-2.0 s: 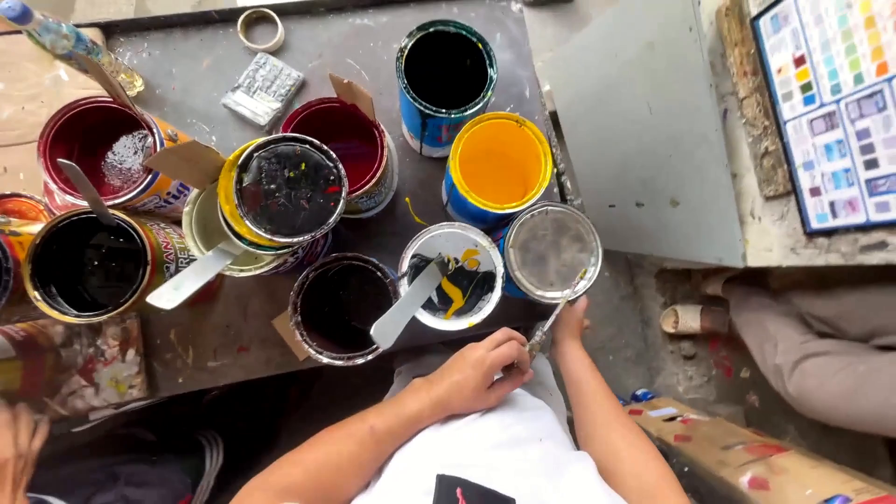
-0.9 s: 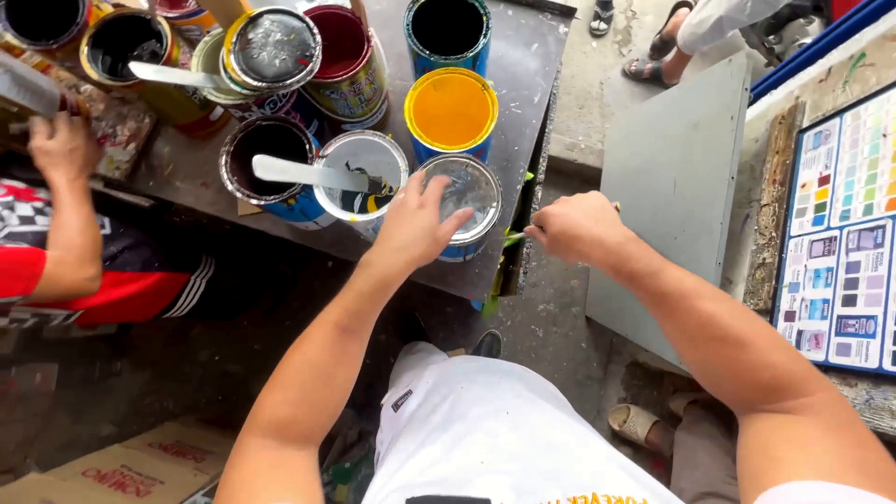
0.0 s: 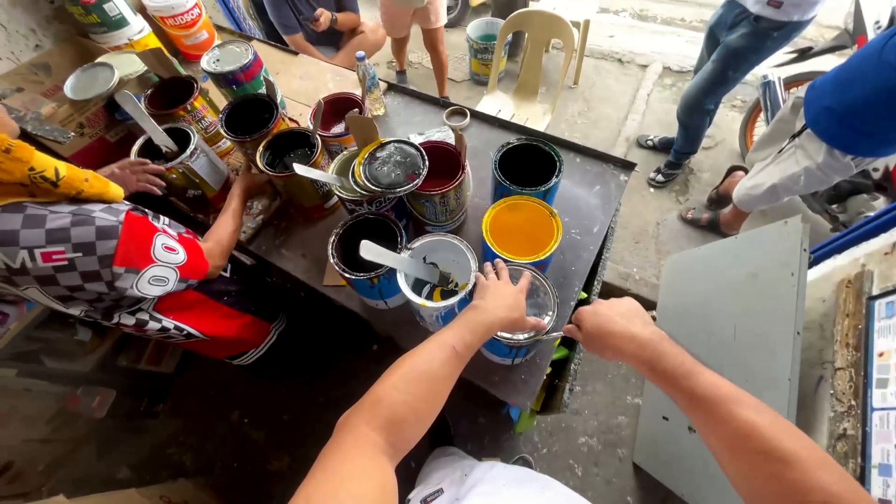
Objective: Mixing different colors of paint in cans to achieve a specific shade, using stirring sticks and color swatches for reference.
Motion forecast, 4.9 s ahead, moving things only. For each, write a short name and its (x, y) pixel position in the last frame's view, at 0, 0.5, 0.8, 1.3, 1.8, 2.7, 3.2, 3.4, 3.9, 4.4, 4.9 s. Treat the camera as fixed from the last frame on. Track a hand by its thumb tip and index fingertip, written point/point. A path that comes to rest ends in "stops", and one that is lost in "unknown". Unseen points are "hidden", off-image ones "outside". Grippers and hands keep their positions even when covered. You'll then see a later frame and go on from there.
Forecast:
screwdriver: (559, 335) (566, 341) (559, 346) (560, 343) (557, 349) (543, 332) (504, 408) (486, 389) (473, 385) (453, 370) (472, 383)
round metal lid with black-coated underside: (526, 301) (527, 302) (530, 300) (528, 304) (526, 303) (473, 256) (302, 315) (296, 343) (290, 270) (329, 216) (289, 236)
left hand: (548, 324)/(528, 275) (552, 323)/(531, 274) (564, 333)/(534, 268) (563, 333)/(533, 267) (562, 337)/(534, 267) (469, 231)/(470, 230) (263, 353)/(273, 335) (266, 381)/(272, 374) (271, 294)/(273, 290) (313, 232)/(317, 229) (260, 256)/(267, 253)
right hand: (565, 330)/(588, 341) (571, 340)/(589, 352) (566, 350)/(580, 369) (567, 344)/(582, 354) (562, 351)/(578, 363) (547, 345)/(549, 374) (519, 435)/(524, 449) (500, 415)/(498, 422) (490, 391)/(482, 408) (453, 380)/(460, 390) (473, 397)/(477, 417)

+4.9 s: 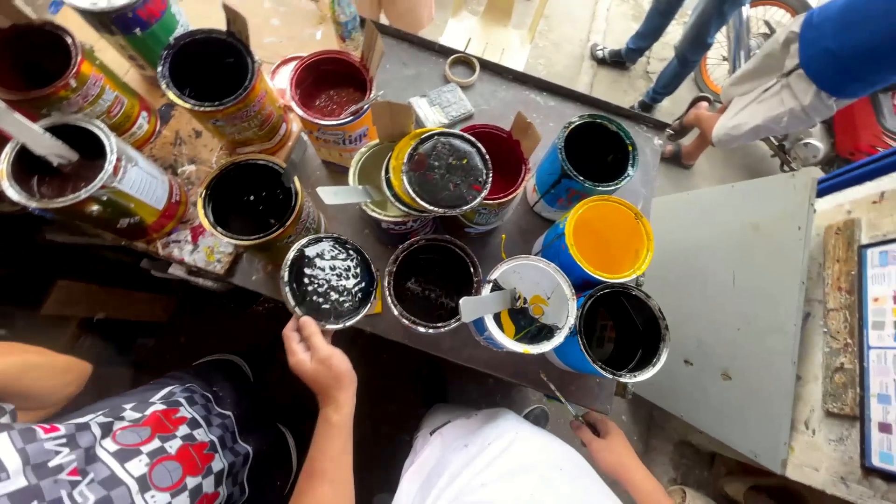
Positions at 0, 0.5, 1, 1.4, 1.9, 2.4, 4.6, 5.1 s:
screwdriver: (566, 403) (558, 396) (557, 384) (533, 373) (530, 367) (533, 373) (526, 366) (526, 366)
round metal lid with black-coated underside: (328, 280) (427, 162) (419, 166) stops
left hand: (304, 320)/(307, 311) (396, 181)/(394, 178) (393, 249)/(383, 241) (518, 399)/(512, 390) (531, 387)/(519, 384) (533, 391)/(526, 387) (118, 243)/(152, 208) (130, 235)/(140, 215)
right hand: (574, 420)/(581, 439) (567, 411)/(568, 427) (564, 411)/(549, 405) (537, 370)/(523, 371) (584, 390)/(597, 394) (612, 365)/(623, 350) (453, 340)/(467, 329) (230, 218)/(236, 194)

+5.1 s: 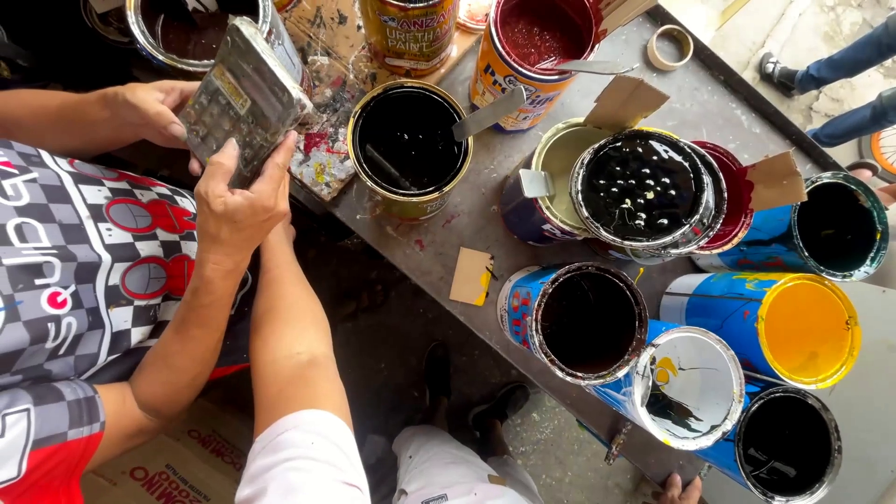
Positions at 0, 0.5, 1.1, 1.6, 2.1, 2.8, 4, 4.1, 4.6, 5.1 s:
metal stirring spatula: hidden hidden hidden (343, 346) outside outside (892, 472) (874, 492) (864, 471) (842, 474)
left hand: (262, 154)/(282, 135) (199, 138)/(273, 121) (201, 169)/(278, 148) (330, 358)/(331, 341) outside outside outside outside outside (477, 502)/(465, 500)
right hand: (431, 210)/(452, 181) (345, 317)/(335, 306) (252, 240)/(233, 240) (686, 485)/(700, 482) outside/(619, 497) outside outside/(895, 468) outside/(878, 477) outside/(856, 466) (891, 452)/(861, 477)

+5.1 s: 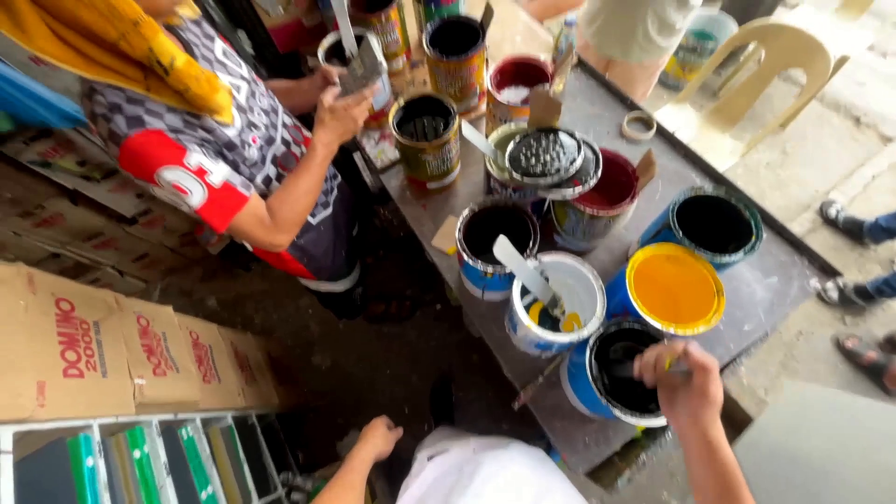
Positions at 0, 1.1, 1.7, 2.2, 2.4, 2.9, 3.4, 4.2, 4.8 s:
metal stirring spatula: (655, 367) (655, 375) (643, 386) (668, 358) (662, 386) (661, 354) (645, 387) (659, 378) (644, 382)
right hand: (691, 346)/(671, 371) (669, 344)/(660, 378) (667, 351)/(652, 382) (698, 335)/(677, 359) (677, 351)/(668, 382) (691, 338)/(673, 361) (667, 356)/(656, 389) (674, 351)/(664, 384) (670, 355)/(656, 384)

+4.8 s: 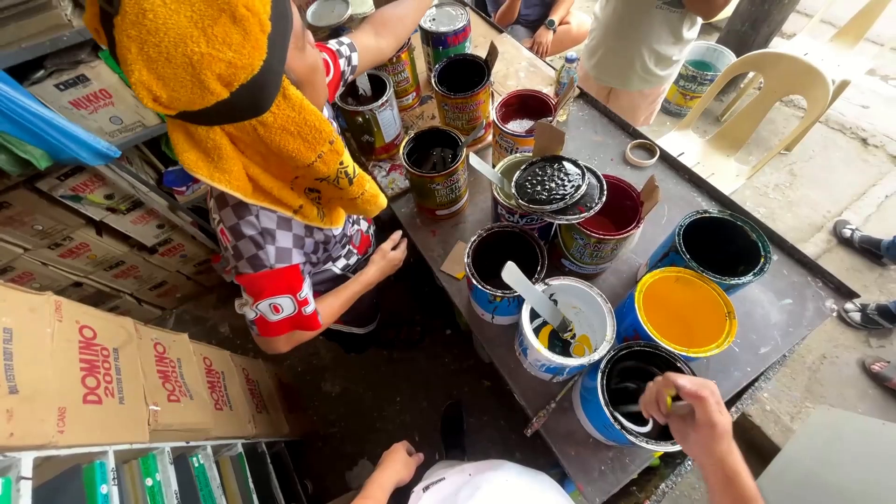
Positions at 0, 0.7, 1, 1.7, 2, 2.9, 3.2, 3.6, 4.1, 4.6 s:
metal stirring spatula: (655, 406) (660, 413) (663, 399) (678, 394) (676, 390) (684, 390) (694, 396) (692, 441) (678, 451) (678, 451)
cardboard piece with yellow paint edge: (456, 260) (456, 260) (456, 260) (459, 255) (447, 256) (446, 336) (474, 340) (542, 265) (550, 286) (527, 290)
left hand: (421, 451)/(415, 454) (422, 453)/(417, 456) (427, 351)/(426, 355) (452, 269)/(468, 244) (446, 265)/(436, 250) (438, 345)/(431, 341) (465, 348)/(469, 339) (537, 287)/(535, 281) (534, 299)/(530, 284) (520, 306)/(520, 290)
right hand: (681, 378)/(667, 408) (674, 378)/(665, 411) (706, 376)/(682, 401) (720, 385)/(685, 395) (717, 375)/(677, 395) (705, 365)/(683, 396) (740, 379)/(712, 398) (696, 425)/(697, 415) (665, 416)/(660, 431) (670, 425)/(664, 447)

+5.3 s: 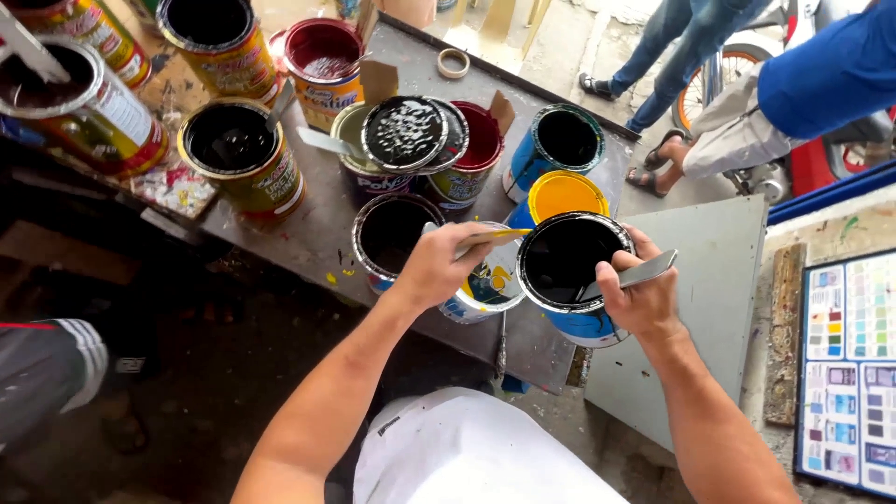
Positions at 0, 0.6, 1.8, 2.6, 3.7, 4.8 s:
blue can of black paint: (577, 276) (568, 274) (565, 273) (575, 297) (569, 296) (572, 289)
metal stirring spatula: (630, 276) (614, 259) (606, 248) (626, 324) (597, 328) (624, 298)
cardboard piece with yellow paint edge: (493, 237) (531, 225) (529, 226) (473, 320) (543, 263) (546, 318)
left hand: (497, 245)/(501, 235) (516, 222)/(532, 226) (515, 224)/(530, 227) (447, 322)/(476, 319) (541, 270)/(538, 275) (526, 328)/(543, 321)
right hand: (596, 265)/(608, 279) (577, 256)/(591, 268) (573, 251)/(590, 265) (617, 306)/(611, 325) (591, 312)/(585, 322) (615, 309)/(619, 296)

